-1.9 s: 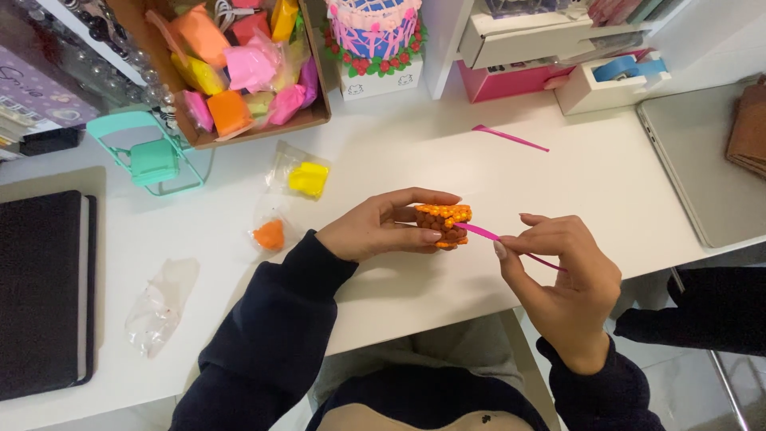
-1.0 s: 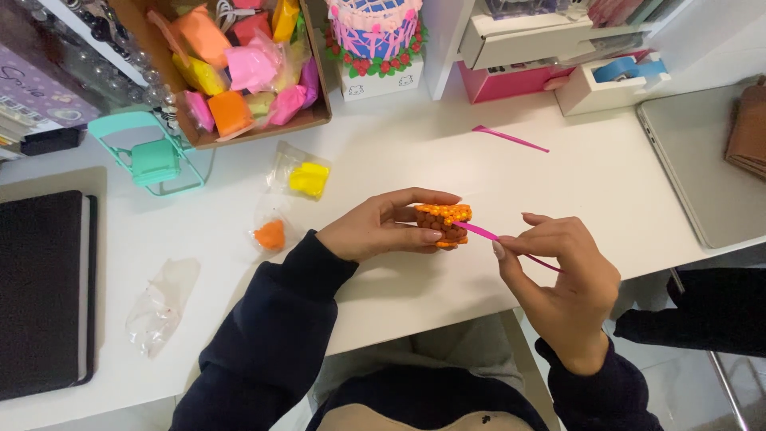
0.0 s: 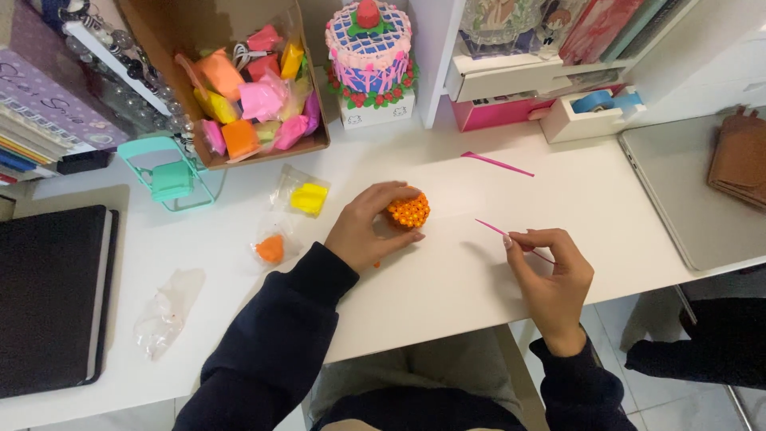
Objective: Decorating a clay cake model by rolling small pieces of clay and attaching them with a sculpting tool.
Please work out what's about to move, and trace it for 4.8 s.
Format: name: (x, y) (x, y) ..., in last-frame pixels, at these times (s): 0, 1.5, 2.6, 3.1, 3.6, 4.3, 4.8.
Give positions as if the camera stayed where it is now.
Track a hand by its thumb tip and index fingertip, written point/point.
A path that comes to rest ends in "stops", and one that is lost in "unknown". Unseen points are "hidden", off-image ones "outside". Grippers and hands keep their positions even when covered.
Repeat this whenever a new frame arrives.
pink sculpting knife: (518, 243) (510, 243) (500, 245) (499, 246) (495, 245) (490, 243) (496, 253)
left hand: (421, 238)/(418, 193) (429, 228)/(429, 195) (411, 242)/(413, 171) (412, 240)/(411, 165) (417, 234)/(397, 157) (381, 267)/(381, 261) (375, 259)/(373, 255)
right hand: (508, 239)/(515, 239) (506, 242)/(513, 241) (494, 242)/(498, 241) (490, 241)/(494, 242) (487, 239)/(491, 240) (467, 259)/(472, 231) (418, 249)/(414, 218)

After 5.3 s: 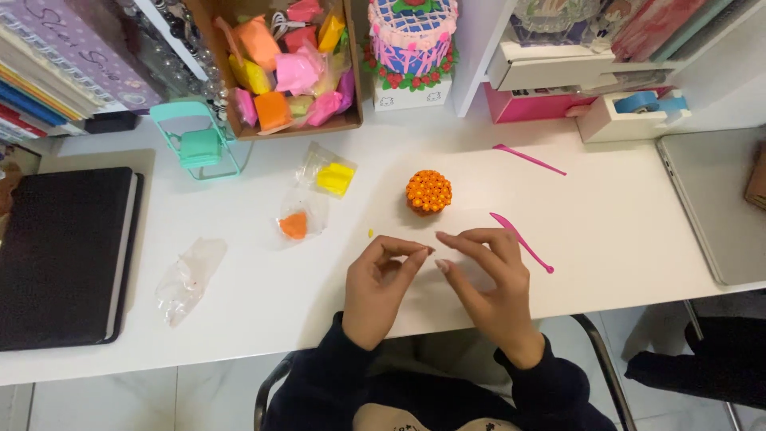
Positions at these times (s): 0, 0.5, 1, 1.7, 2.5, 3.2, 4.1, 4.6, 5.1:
small orange clay piece: (431, 250) hidden hidden (419, 269) stops
tiny yellow clay piece: (370, 232) (370, 232) (370, 232) hidden hidden (433, 264) hidden hidden hidden
left hand: (423, 253)/(421, 251) (430, 264)/(422, 244) (436, 271)/(426, 246) (376, 235)/(374, 234) (434, 255)/(424, 232) (429, 260)/(423, 234) (426, 256)/(418, 234) stops
right hand: (439, 262)/(441, 238) (433, 268)/(433, 256) (438, 269)/(437, 265) (425, 269)/(426, 263) (440, 260)/(438, 250) (439, 265)/(439, 260) (455, 250)/(451, 240) (457, 252)/(450, 242) (463, 256)/(456, 244)

